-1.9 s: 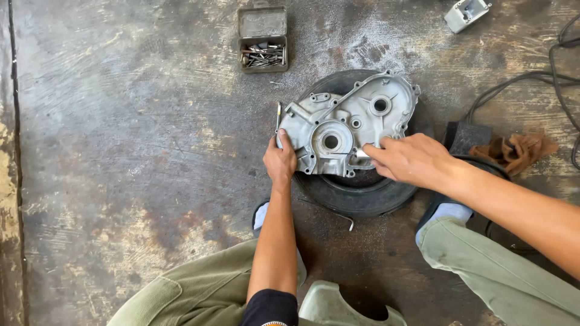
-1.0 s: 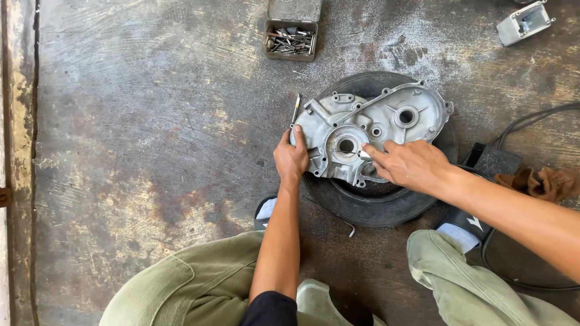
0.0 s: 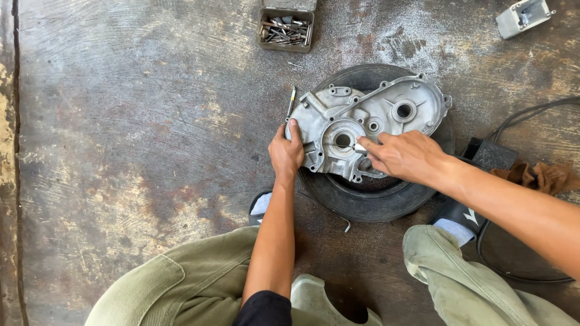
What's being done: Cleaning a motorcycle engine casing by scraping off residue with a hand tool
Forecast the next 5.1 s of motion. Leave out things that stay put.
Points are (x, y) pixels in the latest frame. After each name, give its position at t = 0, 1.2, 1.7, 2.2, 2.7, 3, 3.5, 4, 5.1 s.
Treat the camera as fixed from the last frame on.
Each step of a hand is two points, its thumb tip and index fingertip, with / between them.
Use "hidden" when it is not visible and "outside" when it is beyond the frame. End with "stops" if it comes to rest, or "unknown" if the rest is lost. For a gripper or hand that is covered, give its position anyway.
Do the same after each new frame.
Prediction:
silver rotary grinder handpiece: (361, 148) (363, 148) (363, 143) (367, 150) (372, 148) (373, 146) (374, 152) (400, 148) (388, 172)
left hand: (292, 122)/(288, 126) (293, 122)/(288, 126) (293, 121)/(287, 126) (292, 121)/(287, 126) (293, 121)/(288, 125) (293, 120)/(288, 125) (293, 120)/(288, 124) (292, 119)/(290, 125) (304, 115)/(299, 131)
right hand: (372, 152)/(362, 137) (373, 152)/(368, 139) (374, 149)/(364, 131) (377, 155)/(369, 143) (382, 150)/(370, 139) (383, 149)/(371, 137) (386, 155)/(369, 141) (404, 164)/(404, 141) (378, 176)/(383, 173)

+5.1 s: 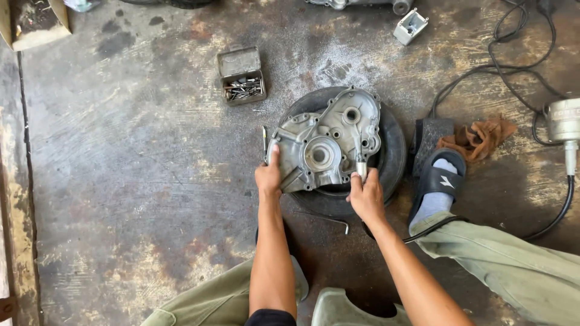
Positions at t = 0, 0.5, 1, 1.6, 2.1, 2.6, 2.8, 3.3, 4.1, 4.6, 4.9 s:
silver aluminum engine casing: (330, 138) (328, 125) (315, 112) (317, 115) stops
silver rotary grinder handpiece: (362, 169) (381, 128) (360, 97) (347, 184) (340, 182) (341, 186) (343, 187) (342, 187) (351, 181) (349, 185) (353, 182)
left hand: (279, 147)/(279, 164) (275, 143)/(277, 159) (275, 141)/(263, 150) (286, 137)/(261, 143) (284, 142)/(264, 148) stops
right hand: (355, 174)/(359, 173) (361, 136)/(378, 133) (349, 107)/(363, 100) (342, 191)/(350, 171) (337, 188)/(340, 175) (338, 189)/(342, 183) (340, 194)/(345, 186) (341, 192)/(344, 186) (349, 186)/(353, 181) (347, 191)/(352, 184) (352, 187)/(356, 183)

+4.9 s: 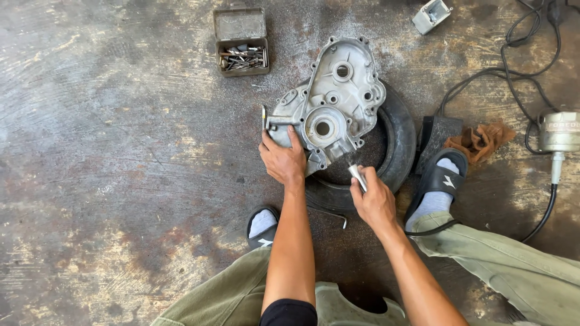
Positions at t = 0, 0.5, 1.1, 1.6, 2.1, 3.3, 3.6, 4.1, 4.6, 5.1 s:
silver rotary grinder handpiece: (358, 176) (357, 173) (358, 173) (354, 175) (357, 176) (353, 173) (355, 172) (357, 170) (369, 163) (363, 167)
left hand: (290, 127)/(264, 131) (290, 126)/(262, 130) (289, 127)/(262, 130) (289, 127)/(263, 130) (289, 126)/(262, 130) (290, 126)/(263, 129) (289, 125)/(263, 128) (289, 122)/(258, 120) (309, 117)/(271, 111) (315, 127)/(277, 120)
right hand: (356, 181)/(360, 177) (353, 179)/(359, 172) (355, 179)/(361, 173) (352, 181)/(356, 175) (355, 183)/(358, 176) (351, 177)/(356, 171) (352, 176)/(357, 167) (354, 175)/(360, 164) (366, 168)/(371, 155) (359, 172)/(363, 159)

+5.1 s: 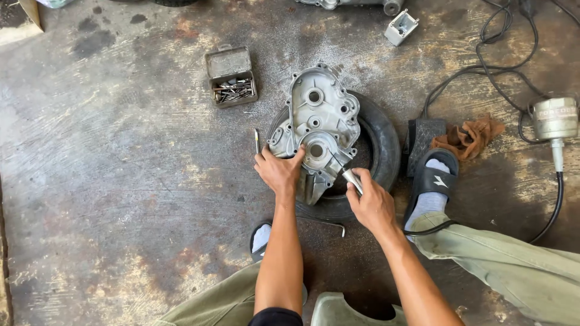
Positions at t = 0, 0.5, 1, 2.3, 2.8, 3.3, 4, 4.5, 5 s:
silver rotary grinder handpiece: (353, 180) (352, 175) (355, 170) stops
right hand: (350, 186)/(353, 172) (350, 180)/(354, 171) (353, 177)/(356, 166) stops

